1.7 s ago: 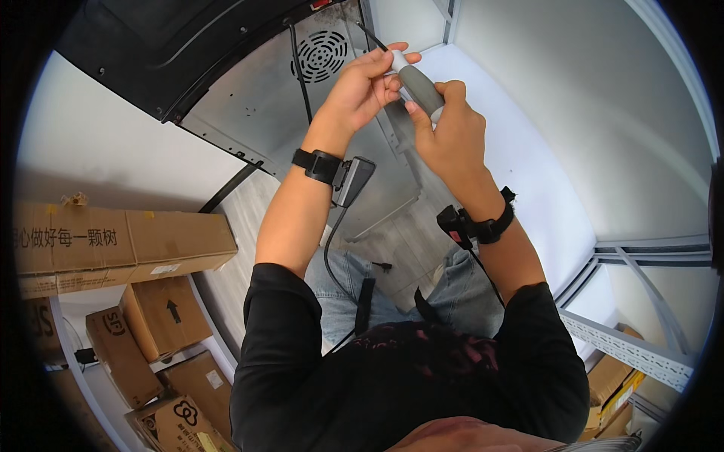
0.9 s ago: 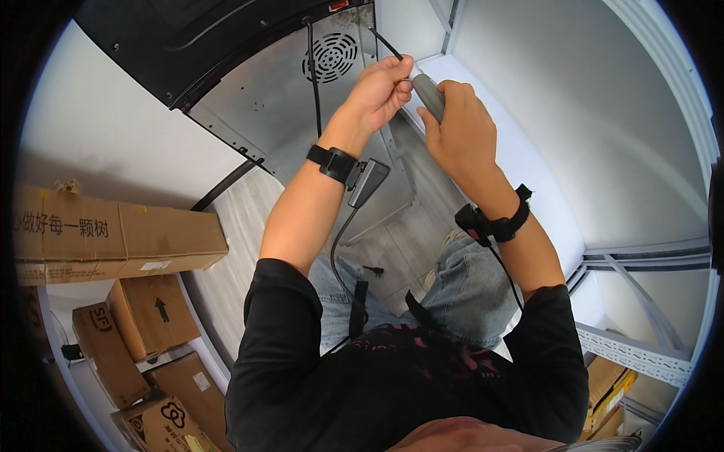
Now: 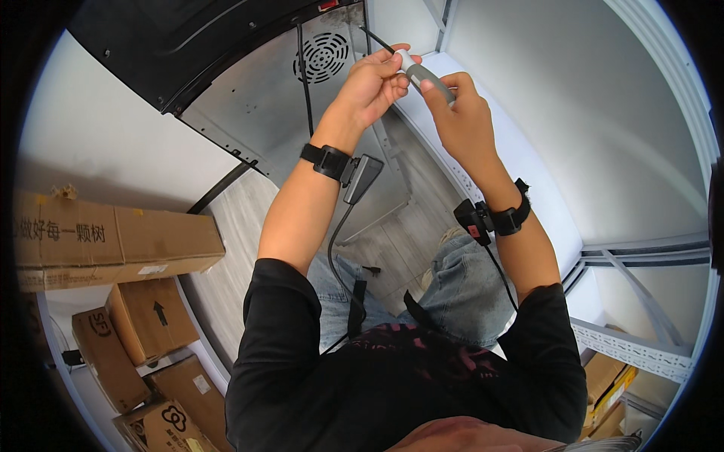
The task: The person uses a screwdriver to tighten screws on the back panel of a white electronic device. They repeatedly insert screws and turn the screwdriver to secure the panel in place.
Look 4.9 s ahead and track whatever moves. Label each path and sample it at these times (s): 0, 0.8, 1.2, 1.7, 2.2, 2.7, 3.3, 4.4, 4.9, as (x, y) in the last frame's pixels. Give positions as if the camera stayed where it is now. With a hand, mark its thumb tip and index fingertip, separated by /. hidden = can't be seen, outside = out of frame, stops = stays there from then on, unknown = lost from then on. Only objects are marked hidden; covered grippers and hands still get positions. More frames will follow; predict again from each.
gray and white screwdriver: (412, 68) (430, 90) (488, 166) (509, 199) (510, 199) (516, 88) (327, 174) (314, 191) (313, 191)
left hand: (398, 53)/(409, 48) (409, 83)/(418, 87) (474, 160)/(477, 157) (472, 179)/(471, 174) (475, 174)/(472, 174) (420, 155)/(421, 152) (233, 160)/(245, 154) (237, 167)/(250, 166) (252, 159)/(267, 157)
right hand: (423, 90)/(444, 88) (445, 107)/(462, 95) (496, 180)/(493, 173) (508, 207)/(508, 207) (509, 207)/(509, 207) (505, 118)/(508, 107) (348, 189)/(345, 166) (338, 206)/(334, 188) (327, 214)/(331, 195)

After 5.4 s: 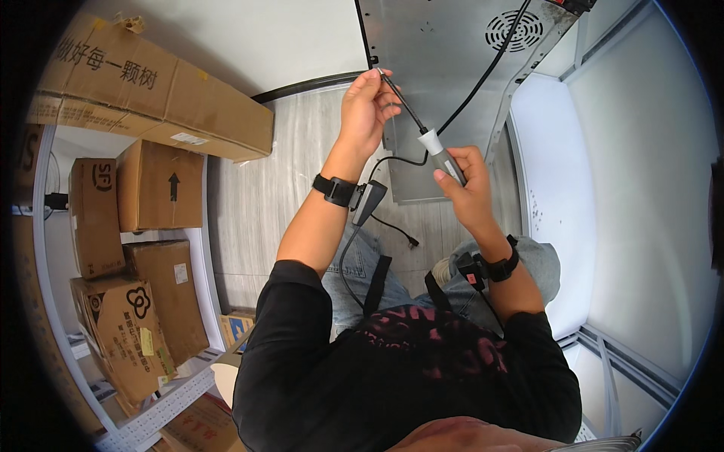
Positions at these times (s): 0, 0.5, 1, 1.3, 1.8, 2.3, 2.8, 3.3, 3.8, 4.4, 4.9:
gray and white screwdriver: (433, 145) (431, 138) (437, 138) (440, 141) (440, 137) (468, 102) (438, 45) (419, 36) (428, 49) (403, 108) (402, 103)
small silver screw: (378, 70) (379, 66) (392, 60) (395, 65) (396, 56) (439, 2) outside outside outside (369, 17) (373, 13)
left hand: (373, 71)/(390, 74) (377, 71)/(391, 74) (383, 98)/(375, 99) (384, 99)/(377, 103) (383, 99)/(377, 103) (382, 95)/(380, 108) (381, 95)/(379, 109) (378, 96)/(375, 102) (381, 92)/(376, 103) stops
right hand: (437, 172)/(447, 156) (434, 166)/(444, 151) (439, 163)/(450, 149) (442, 167)/(452, 153) (443, 164)/(453, 149) (465, 135)/(477, 116) (440, 73)/(453, 54) (422, 55)/(435, 39) (425, 74)/(438, 57) (413, 132)/(404, 125) (412, 127)/(401, 121)

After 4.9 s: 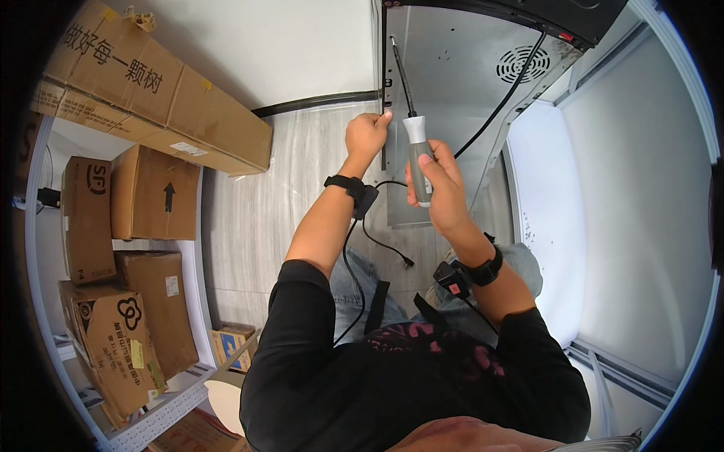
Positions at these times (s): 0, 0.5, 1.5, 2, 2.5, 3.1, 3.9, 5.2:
gray and white screwdriver: (415, 131) (416, 130) (400, 121) (403, 123) (398, 115) (408, 114) (408, 113) (399, 111)
left hand: (388, 114)/(381, 125) (389, 113)/(382, 125) (388, 114)/(382, 128) (389, 87)/(416, 100) (395, 87)/(410, 102) (401, 88)/(420, 88) (402, 93)/(424, 78) (388, 90)/(414, 70)
right hand: (424, 155)/(412, 149) (426, 151)/(411, 147) (428, 133)/(388, 139) (425, 135)/(390, 141) (398, 185)/(421, 138) (400, 178)/(404, 167) (405, 182)/(399, 172) (398, 178)/(386, 165)

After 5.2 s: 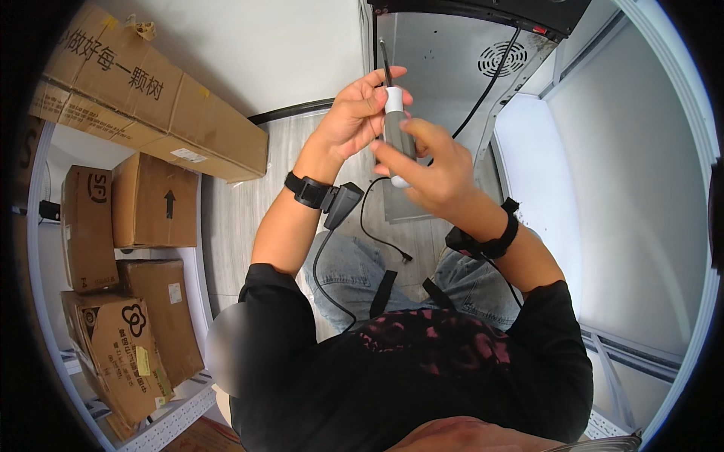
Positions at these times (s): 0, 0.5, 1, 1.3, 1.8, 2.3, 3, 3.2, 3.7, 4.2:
gray and white screwdriver: (394, 105) (395, 103) (391, 98) (406, 96) (396, 99) (403, 94) (399, 93) (395, 92) (400, 95) (402, 97)
right hand: (396, 164)/(384, 152) (391, 157)/(391, 145) (397, 160)/(389, 143) (399, 156)/(404, 135) (405, 154)/(388, 141) (400, 150)/(399, 133) (403, 142)/(401, 124) (409, 148)/(398, 132) (410, 144)/(405, 131) (396, 156)/(403, 137)

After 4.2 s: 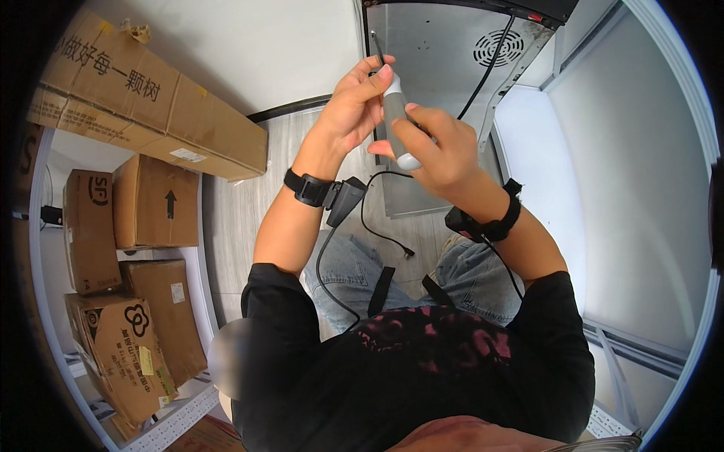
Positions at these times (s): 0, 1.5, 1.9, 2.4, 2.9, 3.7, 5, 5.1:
gray and white screwdriver: (393, 88) (546, 184) (546, 191) (541, 201) (533, 188) (549, 149) (556, 132) (556, 131)
small silver screw: hidden hidden hidden hidden (510, 149) (509, 102) (528, 71) (528, 71)
left hand: (379, 67)/(395, 61) (517, 188)/(517, 184) (507, 196)/(510, 188) (510, 197)/(512, 194) (505, 145)/(509, 147) (507, 102)/(513, 105) (526, 75)/(531, 79) (526, 75)/(531, 79)
right hand: (388, 148)/(394, 128) (549, 203)/(552, 189) (544, 207)/(549, 196) (539, 217)/(546, 206) (537, 205)/(540, 191) (558, 172)/(561, 155) (554, 163)/(571, 155) (554, 164)/(571, 154)

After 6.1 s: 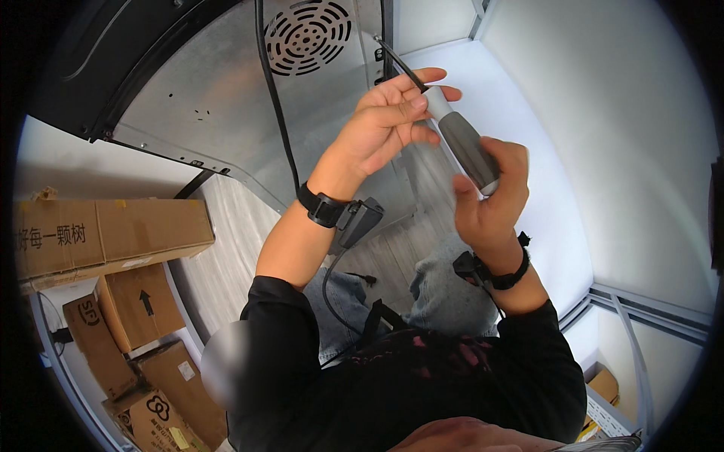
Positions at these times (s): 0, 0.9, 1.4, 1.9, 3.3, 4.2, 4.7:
gray and white screwdriver: (440, 107) (435, 106) (434, 105) (430, 105) (438, 109) (416, 122) (419, 120)
left hand: (420, 82)/(444, 77) (425, 98)/(442, 67) (424, 97)/(435, 63) (424, 94)/(434, 67) (421, 89)/(419, 60) (411, 93)/(385, 51) (406, 83)/(382, 46)
right hand: (454, 165)/(482, 140) (449, 170)/(477, 141) (451, 164)/(475, 133) (453, 163)/(481, 137) (459, 154)/(471, 151) (438, 153)/(426, 162) (464, 149)/(418, 178)

